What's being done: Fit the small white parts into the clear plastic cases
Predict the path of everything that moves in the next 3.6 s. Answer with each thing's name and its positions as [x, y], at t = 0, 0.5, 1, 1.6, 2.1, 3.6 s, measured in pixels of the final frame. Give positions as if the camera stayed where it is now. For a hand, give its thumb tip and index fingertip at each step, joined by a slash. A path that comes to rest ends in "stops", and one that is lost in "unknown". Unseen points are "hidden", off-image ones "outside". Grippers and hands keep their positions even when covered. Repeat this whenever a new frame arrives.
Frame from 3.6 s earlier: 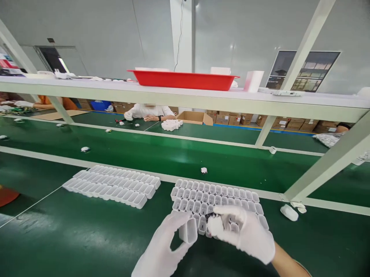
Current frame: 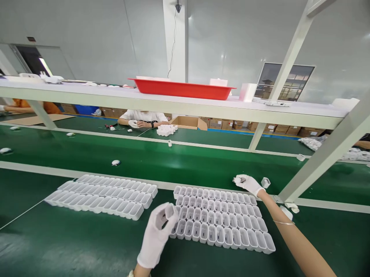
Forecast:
clear plastic case: [169, 212] [189, 232] [188, 237] [190, 242] [195, 253] [203, 246]
small white part: [238, 181] [203, 231] [201, 237] [199, 242] hidden hidden
left hand: [174, 215]/[168, 204] [189, 236]/[192, 221] [191, 242]/[195, 223] [193, 248]/[196, 231] [199, 263]/[197, 239] [197, 248]/[205, 243]
right hand: [232, 176]/[231, 173] [203, 243]/[195, 224] [202, 248]/[199, 249] [198, 264]/[192, 229] unknown

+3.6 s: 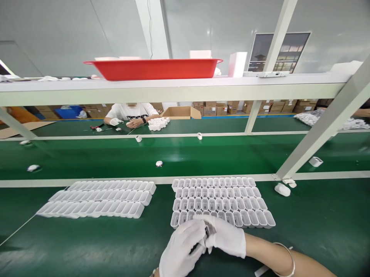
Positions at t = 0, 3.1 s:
clear plastic case: [205, 234] [228, 163]
small white part: [159, 163] [201, 166]
left hand: [199, 236]/[207, 231] [178, 187]/[181, 175]
right hand: [207, 248]/[190, 221] [195, 169]/[199, 167]

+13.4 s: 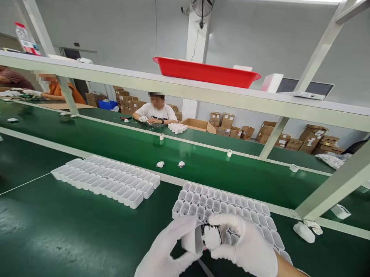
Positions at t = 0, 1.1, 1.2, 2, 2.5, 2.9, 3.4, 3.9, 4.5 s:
clear plastic case: [193, 240] [195, 241] [195, 242] [217, 254] [221, 187] [230, 186] [244, 185] [260, 184] [260, 184]
clear plastic case: [177, 209] [177, 209] [177, 209] [177, 209] [177, 209] [177, 208] [170, 207] [194, 233] [192, 236]
small white part: [182, 164] [182, 164] [182, 164] [182, 164] [182, 164] [182, 164] [230, 175] [209, 229] [207, 236]
left hand: [191, 248]/[195, 223] [192, 255]/[198, 226] [192, 255]/[197, 226] [195, 274]/[194, 237] [174, 215]/[177, 203] [171, 217]/[179, 219] [177, 209]/[173, 201] [185, 238]/[198, 221] [185, 238]/[198, 221]

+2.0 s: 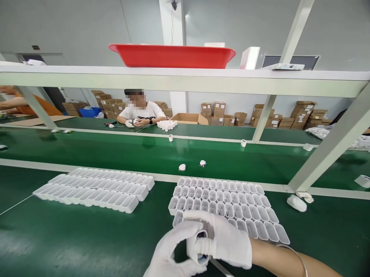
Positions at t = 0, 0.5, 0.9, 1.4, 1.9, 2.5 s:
clear plastic case: [197, 248] [210, 176] [217, 174] [229, 171] [244, 168] [244, 168]
clear plastic case: [173, 205] [173, 205] [173, 204] [163, 205] [189, 225] [186, 228]
small white part: [203, 163] [203, 163] [203, 163] [216, 163] [192, 220] [193, 225]
left hand: [196, 262]/[191, 228] [170, 211]/[173, 199] [170, 213]/[178, 214] [171, 205]/[167, 198] [184, 231]/[192, 213] [183, 231]/[192, 213]
right hand: [188, 248]/[181, 219] [213, 173]/[208, 172] [223, 162]/[224, 159] [213, 159]/[215, 161] [205, 233]/[201, 225] [207, 238]/[205, 233]

